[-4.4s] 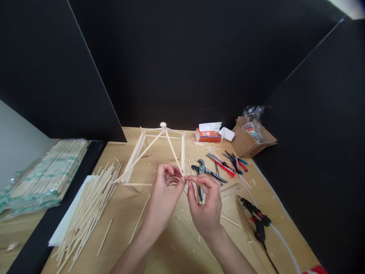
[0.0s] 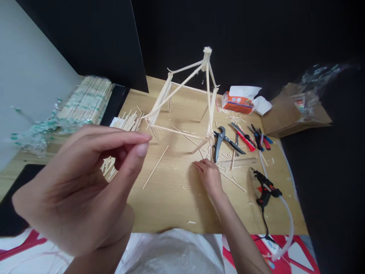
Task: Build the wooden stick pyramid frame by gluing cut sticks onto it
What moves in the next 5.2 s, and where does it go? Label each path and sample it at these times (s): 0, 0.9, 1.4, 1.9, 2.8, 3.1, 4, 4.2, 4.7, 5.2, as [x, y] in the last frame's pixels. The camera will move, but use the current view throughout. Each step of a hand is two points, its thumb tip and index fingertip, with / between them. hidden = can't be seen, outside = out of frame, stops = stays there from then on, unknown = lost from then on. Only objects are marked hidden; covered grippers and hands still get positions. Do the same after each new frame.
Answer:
black hot glue gun: [266, 187] [266, 187] [266, 187] [266, 187] [266, 187] [266, 187] [266, 187] [266, 187] [275, 184] [276, 200]
short cut wooden stick piece: hidden [215, 157] [221, 162] [220, 161] [226, 161] [225, 161] [214, 154] [217, 156] [224, 161] [221, 155]
left hand: [144, 148]/[146, 140] [202, 161]/[200, 158] [225, 161]/[221, 167] [222, 162]/[218, 164] [212, 168]/[227, 162] [220, 164]/[223, 165] [210, 155]/[207, 154] [214, 157]/[210, 156] [223, 162]/[218, 164] [215, 158]/[217, 159]
right hand: [198, 165]/[194, 164] [215, 160]/[213, 161] [226, 163]/[223, 164] [222, 159]/[221, 162] [232, 162]/[228, 163] [232, 161]/[228, 165] [249, 185]/[241, 191] [263, 200]/[261, 204] [267, 183]/[262, 180] [262, 208]/[244, 203]

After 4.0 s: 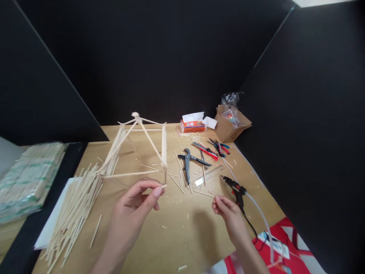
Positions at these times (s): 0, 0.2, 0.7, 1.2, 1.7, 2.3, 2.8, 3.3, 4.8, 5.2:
black hot glue gun: [236, 188] [236, 188] [239, 186] [215, 207] [213, 207] [215, 209] [214, 210] [215, 210] [230, 192] [230, 192]
short cut wooden stick piece: [164, 186] [169, 186] [174, 190] [168, 186] [166, 187] [167, 188] [166, 188] [166, 188] [170, 185] [174, 192]
left hand: [159, 190]/[158, 189] [165, 190]/[163, 189] [171, 191]/[170, 194] [164, 191]/[166, 191] [162, 193]/[165, 193] [163, 195]/[165, 195] [163, 195]/[165, 193] [162, 195]/[165, 194] [168, 188]/[169, 193] [175, 195]/[174, 201]
right hand: [216, 197]/[214, 205] [236, 205]/[239, 209] [231, 187]/[230, 185] [203, 220]/[198, 222] [200, 219]/[197, 217] [201, 219]/[199, 216] [200, 221]/[199, 220] [199, 221]/[199, 219] [229, 207]/[241, 202] [204, 212]/[202, 209]

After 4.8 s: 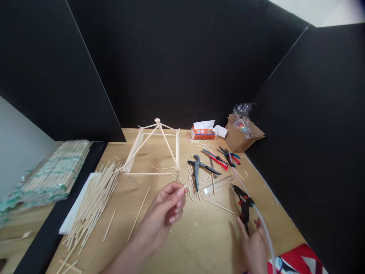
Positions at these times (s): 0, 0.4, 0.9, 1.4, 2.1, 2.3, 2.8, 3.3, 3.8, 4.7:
short cut wooden stick piece: [185, 186] [189, 193] [193, 198] [191, 193] [181, 164] [180, 165] stops
left hand: [183, 189]/[184, 193] [189, 196]/[188, 202] [192, 198]/[187, 205] [191, 194]/[188, 201] [176, 180]/[176, 177] [176, 181]/[178, 178] [179, 184]/[181, 179] [179, 184]/[180, 181] stops
right hand: [238, 219]/[252, 216] [215, 218]/[212, 215] [195, 201]/[193, 196] [193, 194]/[190, 192] [182, 165]/[183, 169] [182, 165]/[184, 168] [181, 164]/[182, 168] [182, 165]/[182, 169] [181, 164]/[181, 168] [183, 168]/[179, 168]

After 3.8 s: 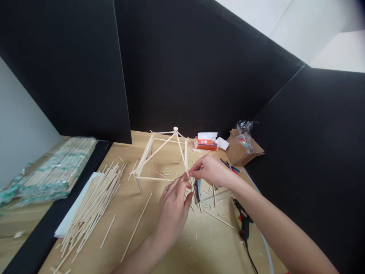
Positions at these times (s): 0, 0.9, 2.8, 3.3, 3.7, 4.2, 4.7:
short cut wooden stick piece: hidden hidden [198, 236] [198, 236] [197, 233] [200, 214] [204, 210]
right hand: [192, 173]/[191, 176] [195, 177]/[190, 176] [220, 232]/[220, 243] [206, 240]/[204, 243] [201, 236]/[196, 236] [200, 215]/[197, 219] [200, 209]/[198, 215]

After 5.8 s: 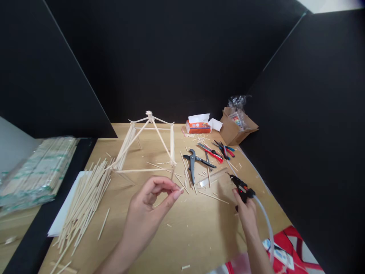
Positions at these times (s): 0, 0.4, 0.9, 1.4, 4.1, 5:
black hot glue gun: [242, 189] [231, 224] [224, 225] [223, 226] [226, 225] hidden
short cut wooden stick piece: [182, 190] [178, 187] [176, 189] [174, 191] [176, 191] [182, 186]
left hand: [178, 191]/[172, 188] [173, 192]/[169, 189] [169, 195]/[166, 193] [168, 196]/[164, 194] [170, 196]/[165, 195] [178, 189]/[167, 186]
right hand: [236, 189]/[234, 190] [217, 233]/[210, 228] [209, 232]/[205, 229] [208, 234]/[206, 231] [213, 233]/[210, 231] unknown

